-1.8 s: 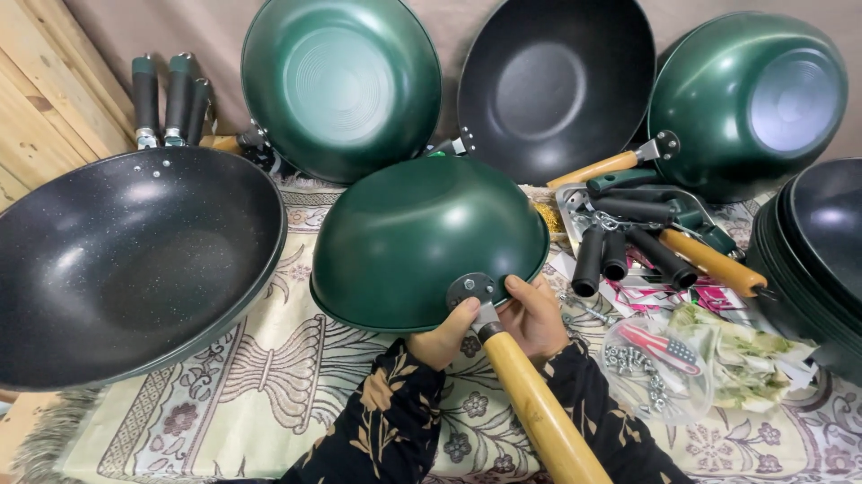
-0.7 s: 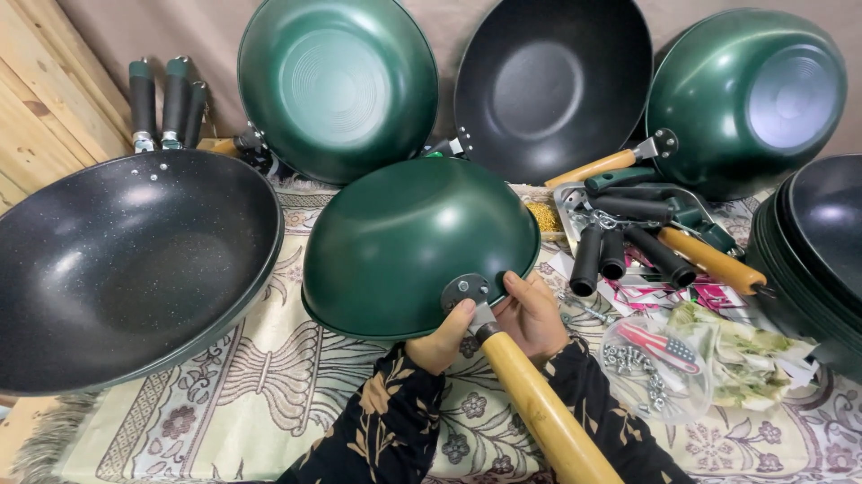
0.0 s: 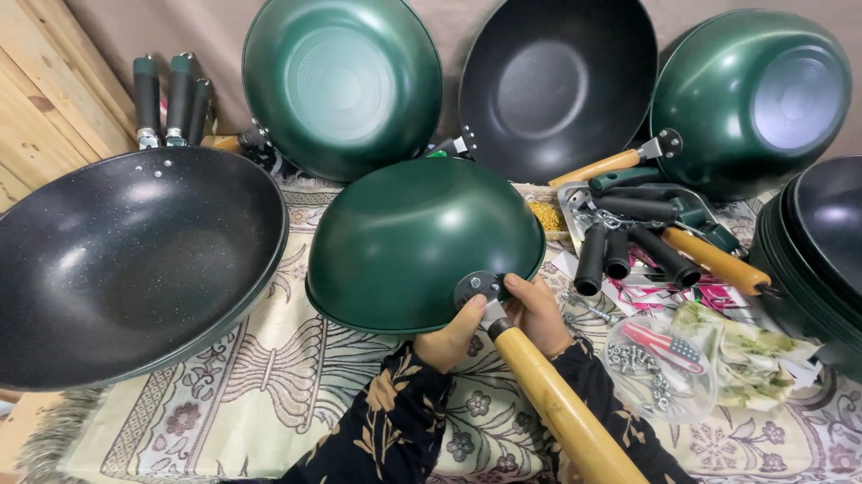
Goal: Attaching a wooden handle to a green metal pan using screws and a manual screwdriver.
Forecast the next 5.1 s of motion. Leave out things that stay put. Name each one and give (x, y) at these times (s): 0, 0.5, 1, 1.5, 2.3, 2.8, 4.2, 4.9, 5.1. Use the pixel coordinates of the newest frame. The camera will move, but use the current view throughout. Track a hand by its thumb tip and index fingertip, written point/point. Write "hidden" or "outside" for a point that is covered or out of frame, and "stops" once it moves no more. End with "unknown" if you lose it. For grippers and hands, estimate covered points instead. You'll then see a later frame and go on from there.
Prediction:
green metal pan: (424, 245) (417, 241) (417, 241) (424, 239) (422, 241) (424, 241) (403, 243) stops
wooden handle with metal bracket: (552, 397) (544, 388) (540, 396) (534, 418) (528, 418) (536, 420) (533, 393) stops
left hand: (484, 300)/(477, 279) (476, 296)/(470, 273) (475, 297)/(466, 277) (468, 298)/(461, 279) (476, 302)/(457, 271) (477, 301)/(458, 271) (482, 292)/(462, 273) (482, 295)/(470, 277) (485, 295)/(473, 279)
right hand: (506, 273)/(497, 257) (497, 266)/(509, 323) (528, 304)/(526, 329) (616, 370)/(618, 370) (659, 360)/(652, 364) (633, 363)/(641, 365) (499, 285)/(495, 280) (486, 289)/(487, 286) (483, 292)/(486, 288)

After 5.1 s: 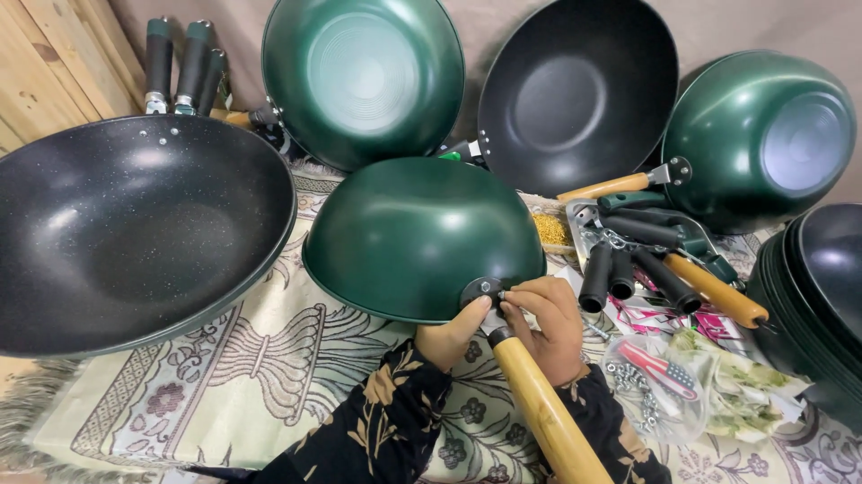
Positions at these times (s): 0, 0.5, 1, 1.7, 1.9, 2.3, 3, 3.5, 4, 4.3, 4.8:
wooden handle with metal bracket: (539, 403) (541, 402) (542, 402) (547, 403) (547, 403) (547, 402) (549, 405) (553, 408) (566, 431) (565, 422) (559, 426)
left hand: (499, 301)/(487, 283) (497, 300)/(486, 281) (502, 301)/(483, 284) (501, 301)/(484, 286) (491, 302)/(481, 291) (495, 305)/(481, 285) (497, 305)/(483, 285) (499, 301)/(479, 277) (500, 303)/(484, 283) (504, 297)/(485, 277) (481, 302)/(484, 290)
right hand: (502, 297)/(505, 293) (500, 296)/(504, 298) (503, 296)/(504, 295) (500, 297)/(505, 288) (499, 297)/(507, 288) (498, 298)/(505, 288) (514, 302)/(508, 287) (517, 296)/(512, 286) (544, 298)/(538, 289) (597, 336)/(591, 322) (544, 409)/(542, 390)

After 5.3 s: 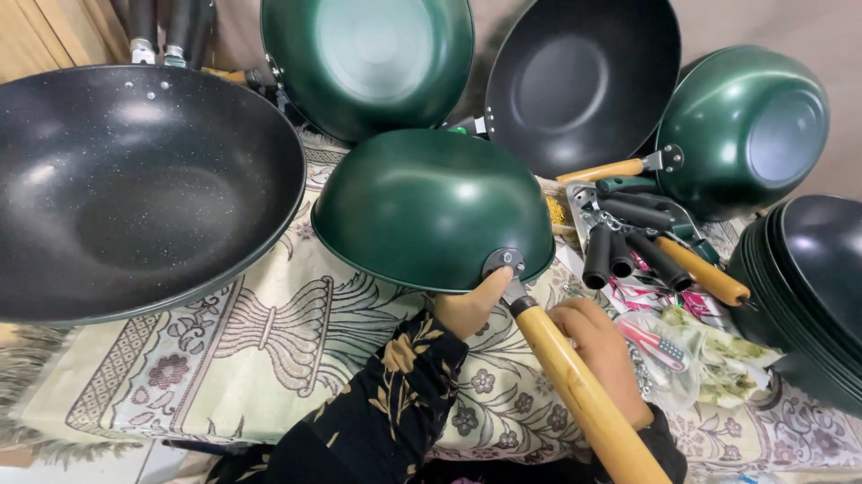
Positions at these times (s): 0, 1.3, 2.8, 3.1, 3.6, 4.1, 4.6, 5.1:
wooden handle with metal bracket: (575, 380) (551, 372) stops
right hand: (544, 342)/(541, 318) (522, 270)/(532, 258) (516, 268)/(526, 261) stops

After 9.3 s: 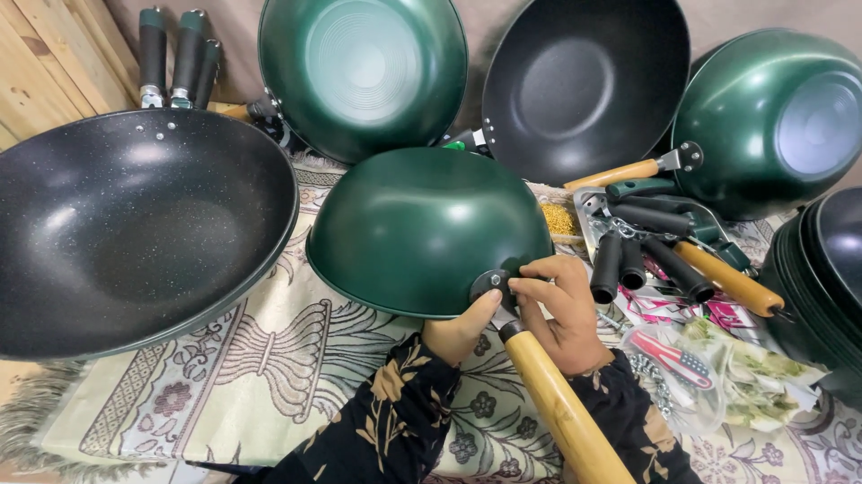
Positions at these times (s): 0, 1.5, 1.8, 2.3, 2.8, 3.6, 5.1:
right hand: (520, 290)/(508, 279) (513, 292)/(512, 283) (519, 291)/(514, 282) (529, 285)/(511, 282) (529, 288)/(512, 281) (520, 293)/(516, 278) (537, 282)/(516, 284)

